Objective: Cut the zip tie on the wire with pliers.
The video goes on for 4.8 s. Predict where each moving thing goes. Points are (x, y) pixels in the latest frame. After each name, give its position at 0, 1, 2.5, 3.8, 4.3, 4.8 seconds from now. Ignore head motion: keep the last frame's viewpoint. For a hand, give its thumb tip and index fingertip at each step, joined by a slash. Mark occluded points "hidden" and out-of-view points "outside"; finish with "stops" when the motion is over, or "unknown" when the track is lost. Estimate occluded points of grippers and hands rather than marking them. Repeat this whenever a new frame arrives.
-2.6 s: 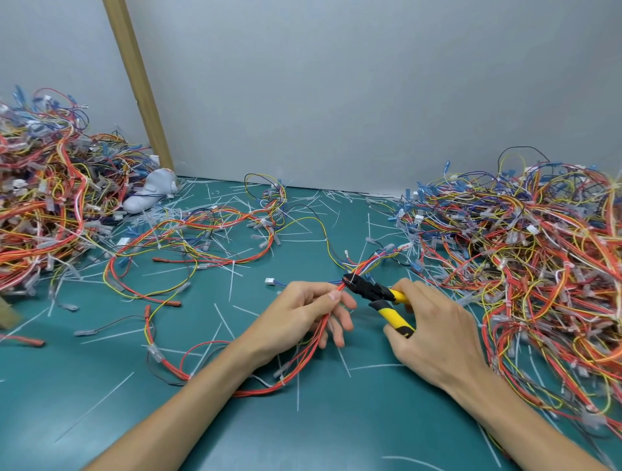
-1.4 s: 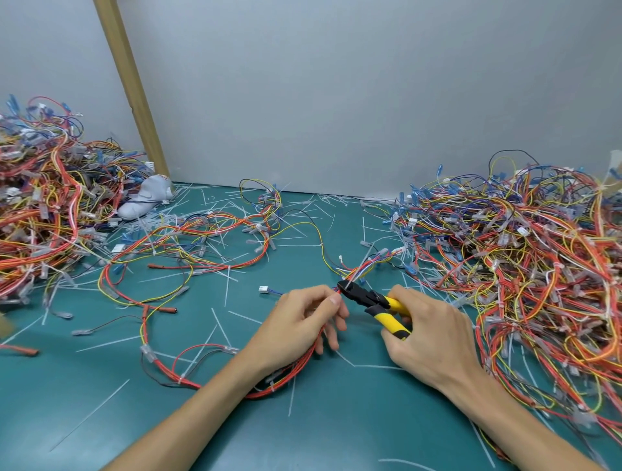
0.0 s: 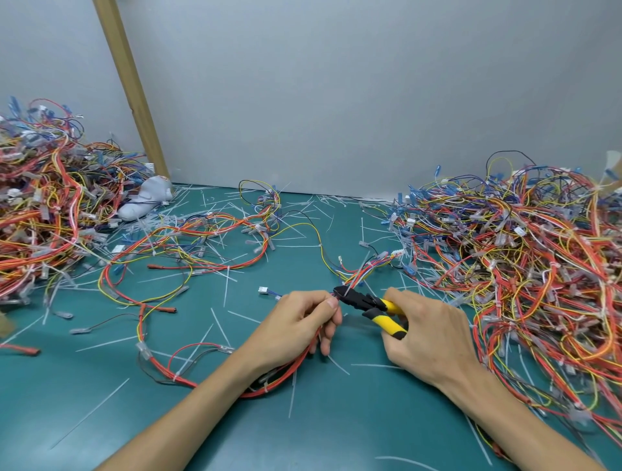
yellow and black cutting pliers: (374, 311) (375, 308) (380, 306) (385, 301) (375, 303) (372, 308)
red and yellow wire harness: (311, 345) (303, 327) (315, 304) (335, 290) (312, 298) (320, 297)
left hand: (334, 299)/(336, 326) (333, 298)/(325, 320) (335, 294)/(334, 300) (333, 286)/(337, 274) (324, 291)/(326, 299) (323, 294)/(324, 296)
right hand: (385, 327)/(397, 321) (391, 323)/(396, 314) (403, 331)/(397, 315) (405, 328)/(400, 312) (391, 324)/(387, 302) (383, 327)/(378, 298)

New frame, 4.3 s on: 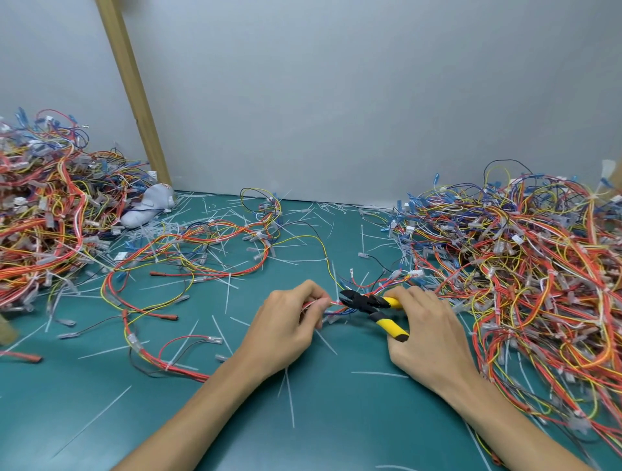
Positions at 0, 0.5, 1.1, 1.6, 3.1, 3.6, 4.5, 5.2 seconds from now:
yellow and black cutting pliers: (375, 311) (372, 316) (372, 320) (372, 320) (371, 328) (373, 321) (373, 318) (379, 316)
red and yellow wire harness: (313, 306) (321, 305) (325, 312) (309, 311) (308, 324) stops
left hand: (325, 299)/(327, 307) (324, 302)/(325, 304) (327, 307)/(326, 312) (323, 306)/(325, 313) (327, 320)/(329, 327) (329, 319)/(332, 323) (328, 315)/(332, 326) (333, 317)/(336, 326)
right hand: (391, 332)/(388, 309) (383, 335)/(378, 306) (388, 336)/(393, 328) (389, 340)/(394, 329) (396, 345)/(397, 333) (408, 347)/(398, 321) (408, 341)/(394, 307) (406, 328)/(393, 306)

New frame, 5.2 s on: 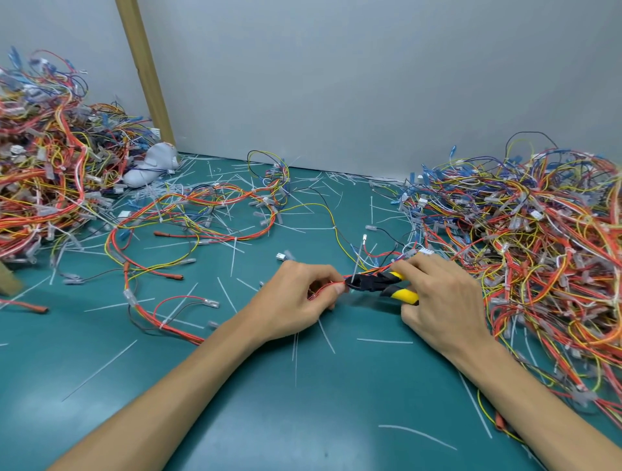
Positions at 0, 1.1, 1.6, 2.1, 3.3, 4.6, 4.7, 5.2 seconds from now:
yellow and black cutting pliers: (387, 286) (394, 285) (394, 288) (393, 288) (424, 273) (402, 289) (408, 287) (393, 298)
red and yellow wire harness: (319, 289) (333, 282) (333, 284) (333, 286) (338, 250) (335, 246) (330, 253) (324, 257)
left hand: (341, 284)/(344, 292) (348, 278)/(343, 281) (347, 282)/(342, 285) (346, 284)/(341, 289) (314, 268)/(322, 230) (326, 259)/(327, 239) (330, 265)/(327, 244) (323, 260)/(321, 267)
right hand: (414, 299)/(402, 276) (403, 300)/(398, 279) (404, 306)/(419, 300) (403, 303)/(420, 303) (415, 284)/(411, 255) (408, 304)/(394, 276) (410, 300)/(398, 274) (403, 299)/(396, 277)

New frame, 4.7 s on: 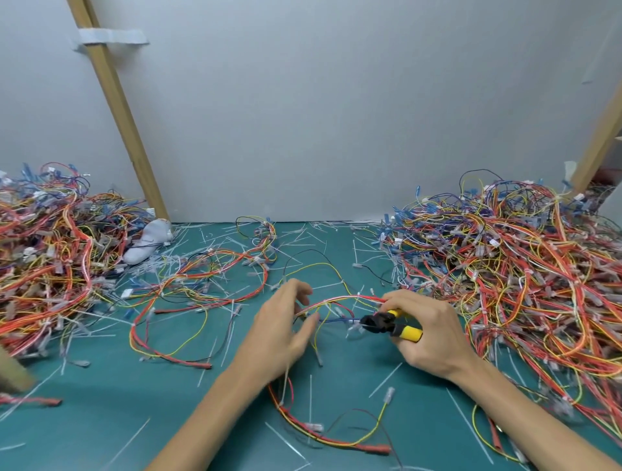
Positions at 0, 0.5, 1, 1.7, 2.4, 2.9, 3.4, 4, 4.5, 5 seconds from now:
yellow and black cutting pliers: (393, 325) (382, 337) (372, 324) (372, 333) (371, 338) (372, 340) (383, 327) (358, 329) stops
red and yellow wire harness: (319, 304) (314, 308) (316, 317) (331, 340) (324, 343) (324, 347) (331, 330) (316, 332) stops
left hand: (321, 315)/(315, 297) (313, 312)/(313, 319) (319, 319)/(317, 325) (333, 334)/(330, 340) (334, 340)/(328, 359) (336, 342)/(332, 356) (332, 326)/(334, 328) (327, 331)/(325, 337) (326, 333)/(326, 332) (334, 340)/(334, 320)
right hand: (397, 338)/(382, 315) (391, 338)/(381, 317) (385, 328)/(388, 302) (398, 344)/(394, 328) (401, 358)/(396, 340) (394, 348)/(394, 336) (403, 349)/(403, 343) (377, 338)/(375, 325) (378, 343)/(373, 327) (376, 340)/(370, 326)

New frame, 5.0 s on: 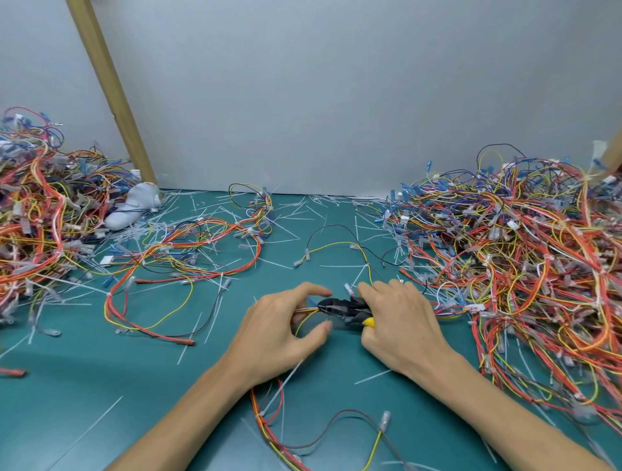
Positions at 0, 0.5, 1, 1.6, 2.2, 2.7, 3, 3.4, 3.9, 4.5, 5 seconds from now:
yellow and black cutting pliers: (354, 312) (357, 311) (364, 321) (373, 306) (375, 306) (364, 311) stops
red and yellow wire harness: (305, 313) (306, 309) (302, 312) (302, 303) (311, 301) (311, 315) (313, 315) (316, 318) (318, 315) stops
left hand: (330, 322)/(331, 300) (335, 314)/(331, 300) (321, 315)/(316, 313) (301, 291)/(312, 310) (315, 301)/(321, 307) (320, 307)/(321, 314) (322, 307)/(323, 316) (327, 309)/(333, 318) (328, 304)/(344, 317) (327, 305)/(336, 323) (327, 304)/(337, 324)
right hand: (375, 324)/(370, 309) (364, 331)/(365, 297) (362, 334)/(376, 304) (372, 322)/(387, 281) (373, 323)/(386, 293) (364, 328)/(377, 301) (363, 326)/(378, 298) (365, 330)/(373, 307) (371, 327)/(373, 314) (365, 330)/(375, 296) (365, 332)/(374, 302)

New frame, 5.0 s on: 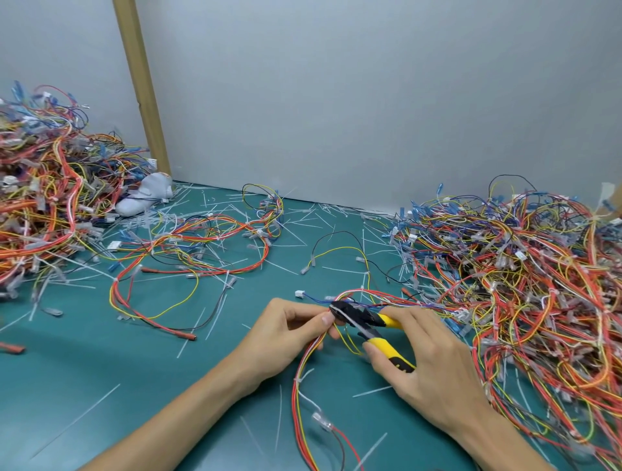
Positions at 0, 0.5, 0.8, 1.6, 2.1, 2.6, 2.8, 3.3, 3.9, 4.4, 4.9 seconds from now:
red and yellow wire harness: (327, 322) (324, 321) (322, 321) (320, 325) (321, 330) (321, 332) (322, 334) (325, 338) (325, 338) (324, 337) (322, 332)
left hand: (334, 314)/(343, 335) (325, 310)/(340, 329) (323, 310)/(336, 332) (325, 309)/(335, 334) (328, 313)/(333, 331) (328, 315)/(337, 330) (329, 316)/(338, 331) (331, 322)/(331, 345) stops

